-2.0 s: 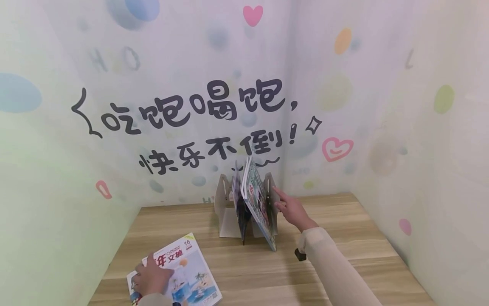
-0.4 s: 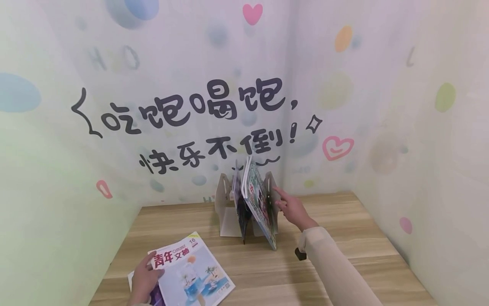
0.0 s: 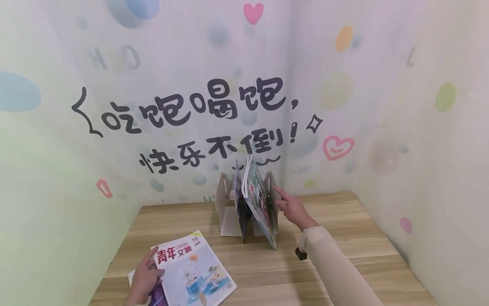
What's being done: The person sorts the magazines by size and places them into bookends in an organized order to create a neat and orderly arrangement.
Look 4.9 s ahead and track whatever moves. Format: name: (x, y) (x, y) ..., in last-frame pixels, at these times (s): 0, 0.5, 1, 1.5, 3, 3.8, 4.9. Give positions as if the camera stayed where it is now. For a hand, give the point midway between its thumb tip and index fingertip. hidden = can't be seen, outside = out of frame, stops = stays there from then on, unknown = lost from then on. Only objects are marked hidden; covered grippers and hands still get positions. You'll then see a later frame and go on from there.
white and blue magazine with red title: (193, 273) (196, 270) (200, 270) (204, 273) (222, 267) (229, 256) (230, 247)
left hand: (159, 259) (164, 253) (170, 250) (177, 249) (197, 241) (198, 236) (204, 231)

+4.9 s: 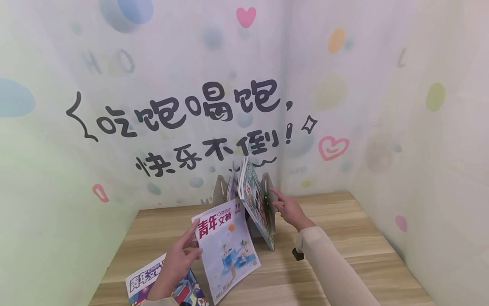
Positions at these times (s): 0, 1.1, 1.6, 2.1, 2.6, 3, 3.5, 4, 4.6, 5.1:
white and blue magazine with red title: (227, 249) (228, 233) (230, 223) (232, 216) (233, 212) (234, 209) (235, 207) (234, 205) stops
left hand: (200, 233) (205, 223) (209, 216) (215, 210) (220, 207) (220, 204) (222, 201) (222, 201) (227, 199) (230, 201)

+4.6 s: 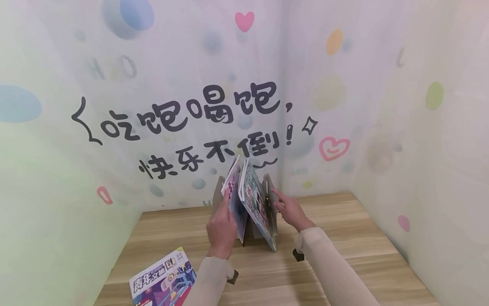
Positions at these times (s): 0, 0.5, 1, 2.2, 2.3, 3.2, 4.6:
left hand: (228, 200) (231, 202) (233, 202) (232, 203) (233, 203) (233, 209) (211, 230)

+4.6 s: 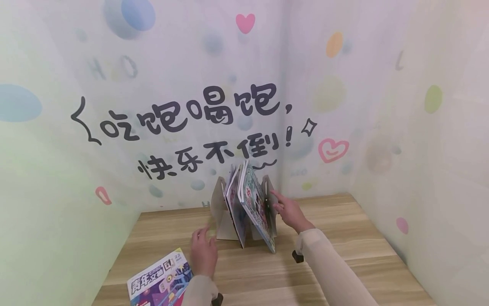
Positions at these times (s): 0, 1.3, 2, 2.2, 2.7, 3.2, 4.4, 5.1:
purple illustrated magazine: (169, 292) (169, 292) (171, 293) (171, 293) (171, 293) (171, 292) (180, 291) (187, 291)
left hand: (210, 231) (185, 255) (173, 262) (169, 265) (160, 269) (153, 271) (152, 274) (160, 270)

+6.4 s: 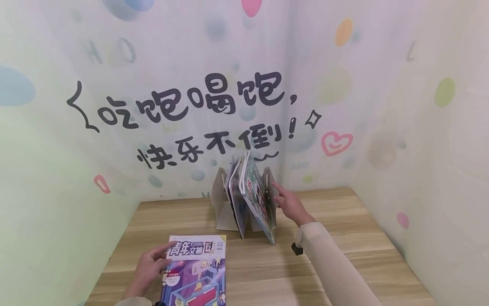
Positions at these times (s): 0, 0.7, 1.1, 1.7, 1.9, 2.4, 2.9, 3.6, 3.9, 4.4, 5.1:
purple illustrated magazine: (195, 279) (199, 277) (204, 274) (212, 268) (216, 263) (220, 256) (224, 249) (226, 242) (226, 241) (225, 230) (225, 221)
left hand: (173, 251) (181, 248) (184, 245) (191, 240) (193, 237) (194, 234) (196, 233) (198, 229) (198, 228) (201, 227) (205, 220)

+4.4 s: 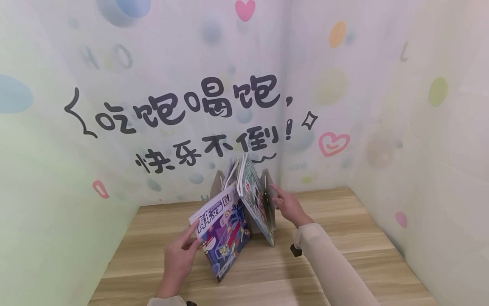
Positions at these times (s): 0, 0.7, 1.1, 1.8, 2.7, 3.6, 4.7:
purple illustrated magazine: (224, 232) (224, 224) (226, 216) (231, 209) (234, 205) (237, 206) (239, 206)
left hand: (200, 230) (203, 222) (212, 214) (219, 205) (227, 197) (232, 197) (234, 197)

